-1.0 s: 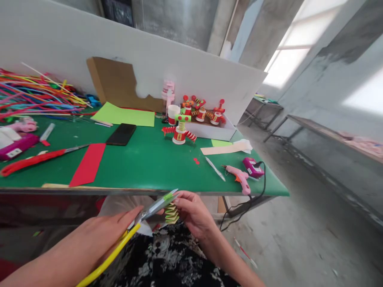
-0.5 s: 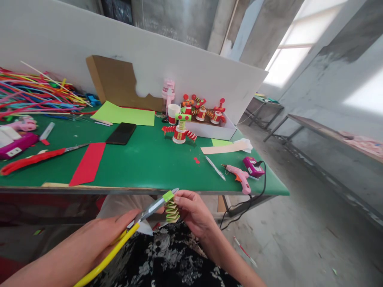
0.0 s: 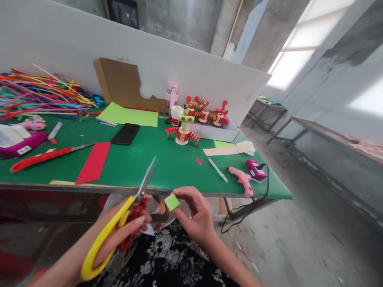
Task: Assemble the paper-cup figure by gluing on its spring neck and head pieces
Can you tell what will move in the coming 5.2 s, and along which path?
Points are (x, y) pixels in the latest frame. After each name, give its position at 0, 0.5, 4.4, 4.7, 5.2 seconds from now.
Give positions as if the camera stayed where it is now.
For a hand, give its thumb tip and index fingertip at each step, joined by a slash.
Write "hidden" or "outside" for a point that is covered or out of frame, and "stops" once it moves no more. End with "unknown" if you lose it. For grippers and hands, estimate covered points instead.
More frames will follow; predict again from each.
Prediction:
red and yellow handled scissors: (136, 200) (148, 195) (140, 211) (144, 162) (151, 151)
green folded paper spring: (172, 203) (170, 209) (183, 203) (179, 167) (170, 137)
left hand: (145, 216)/(148, 201) (169, 204)/(162, 188) (142, 221)/(144, 203) (139, 170)/(140, 162) (169, 142)/(170, 140)
right hand: (174, 208)/(175, 195) (174, 212)/(163, 201) (184, 195)/(185, 195) (184, 163)/(184, 163) (176, 134)/(172, 135)

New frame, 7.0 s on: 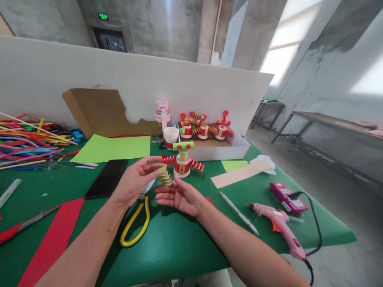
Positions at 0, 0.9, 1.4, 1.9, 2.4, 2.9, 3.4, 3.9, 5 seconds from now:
green folded paper spring: (165, 177) (167, 176) (175, 156) (182, 138) (183, 138) (182, 139) (182, 138) (182, 138) (172, 173)
left hand: (167, 170)/(162, 159) (174, 183)/(171, 168) unknown
right hand: (174, 170)/(160, 184) (171, 172)/(165, 178) (180, 168)/(164, 183) (177, 170)/(165, 183) (176, 169)/(164, 183) (175, 170)/(163, 184) (174, 172)/(163, 184) (173, 174)/(164, 184) (178, 167)/(174, 173)

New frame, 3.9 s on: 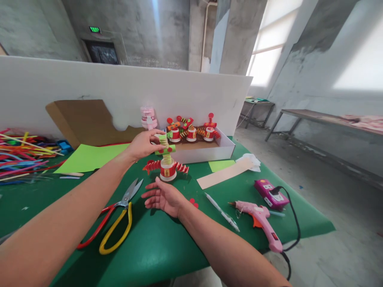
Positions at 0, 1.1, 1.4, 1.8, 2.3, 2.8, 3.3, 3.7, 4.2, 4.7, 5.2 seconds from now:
green folded paper spring: (163, 141) (154, 176) (152, 178) (146, 174) (144, 175) (147, 180) (150, 178) stops
light pink hot glue gun: (259, 214) (259, 214) (259, 214) (259, 214) (259, 214) (256, 219) (255, 201) (197, 190) (183, 192) (180, 193) (180, 191)
left hand: (168, 147)/(166, 135) (159, 180)/(157, 167) (157, 183)/(159, 176) (152, 177)/(151, 175) (150, 179)/(149, 175) (154, 182)/(152, 179) (155, 181)/(152, 178) (154, 179)/(152, 177) (156, 180)/(155, 178) stops
right hand: (157, 177)/(146, 188) (159, 170)/(156, 176) (157, 172)/(156, 177) (165, 167)/(158, 176) (184, 193)/(181, 204) (264, 226)/(273, 235) (252, 216)/(247, 216) (190, 204)/(190, 210) (177, 206)/(177, 198) (175, 208)/(175, 200) (176, 206)/(175, 202)

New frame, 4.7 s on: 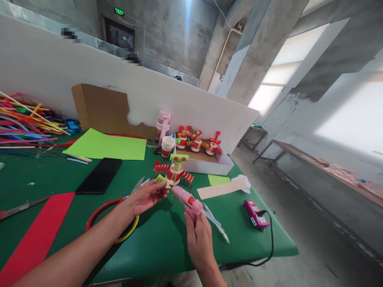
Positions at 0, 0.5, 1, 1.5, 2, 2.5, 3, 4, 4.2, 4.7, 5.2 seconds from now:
green folded paper spring: (163, 181) (164, 181) (164, 181) (164, 181) (164, 182) (164, 181) (163, 179) (153, 148) (163, 142) (178, 144) (181, 148)
light pink hot glue gun: (189, 201) (190, 200) (190, 201) (190, 201) (190, 200) (196, 201) (225, 202) (243, 220) stops
left hand: (166, 184)/(166, 182) (169, 185)/(167, 182) (169, 185)/(167, 183) (169, 185)/(168, 184) (170, 186)/(168, 184) (169, 184)/(167, 184) (167, 182)/(168, 181) (161, 151)/(159, 148) (172, 147)/(167, 143) (183, 151)/(177, 148) (183, 155)/(178, 152)
right hand: (187, 214)/(183, 206) (189, 213)/(183, 208) (188, 212)/(183, 206) (189, 212)/(184, 203) (189, 212)/(184, 204) (193, 212)/(188, 209) (223, 211)/(216, 216) (195, 153)/(189, 160) (187, 156)/(181, 159) (180, 158)/(178, 159) (183, 158)/(181, 157)

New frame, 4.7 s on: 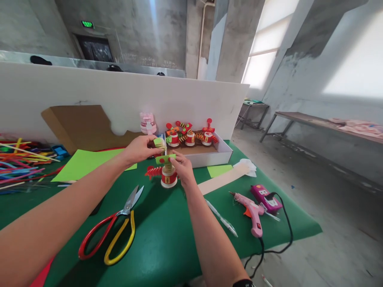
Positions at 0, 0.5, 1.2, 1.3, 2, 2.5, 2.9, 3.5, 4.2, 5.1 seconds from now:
green folded paper spring: (159, 143) (166, 147) (167, 148) (167, 148) (168, 150) (168, 152) (168, 152) (169, 153) (169, 153) (167, 147)
left hand: (166, 150)/(161, 148) (169, 154)/(165, 152) (169, 154)/(165, 152) (170, 154)/(165, 153) (169, 158)/(164, 155) (170, 159)/(163, 158) (171, 160)/(163, 158) (172, 160)/(164, 158) (171, 161)/(167, 159) (169, 151)/(167, 144)
right hand: (167, 157)/(166, 159) (170, 157)/(168, 156) (171, 156)/(168, 157) (171, 156)/(168, 157) (171, 156)/(168, 158) (171, 156)/(169, 157) (172, 158)/(169, 158) (172, 157)/(169, 155) (172, 156)/(169, 159) (179, 154)/(175, 158)

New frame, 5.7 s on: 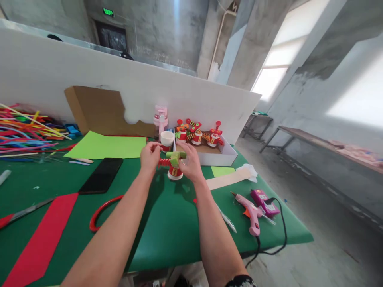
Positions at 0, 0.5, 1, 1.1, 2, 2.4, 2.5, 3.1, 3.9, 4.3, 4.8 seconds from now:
green folded paper spring: (175, 159) (180, 145) (182, 144) (182, 144) (182, 146) (181, 144) (179, 145) (176, 146) (181, 141) stops
left hand: (160, 146)/(162, 145) (168, 146)/(167, 148) (178, 150)/(173, 141) (179, 150)/(173, 140) (178, 152)/(173, 140) (175, 152)/(171, 142) (174, 151)/(170, 142) (173, 153)/(170, 141) (188, 147)/(182, 146) stops
right hand: (179, 161)/(175, 143) (182, 148)/(181, 148) (181, 147)/(181, 148) (181, 148)/(180, 148) (180, 149)/(180, 151) (185, 147)/(183, 148) (186, 147)/(183, 148) (185, 151)/(185, 144) (183, 150)/(182, 147) (179, 150)/(180, 148) (188, 148)/(187, 148)

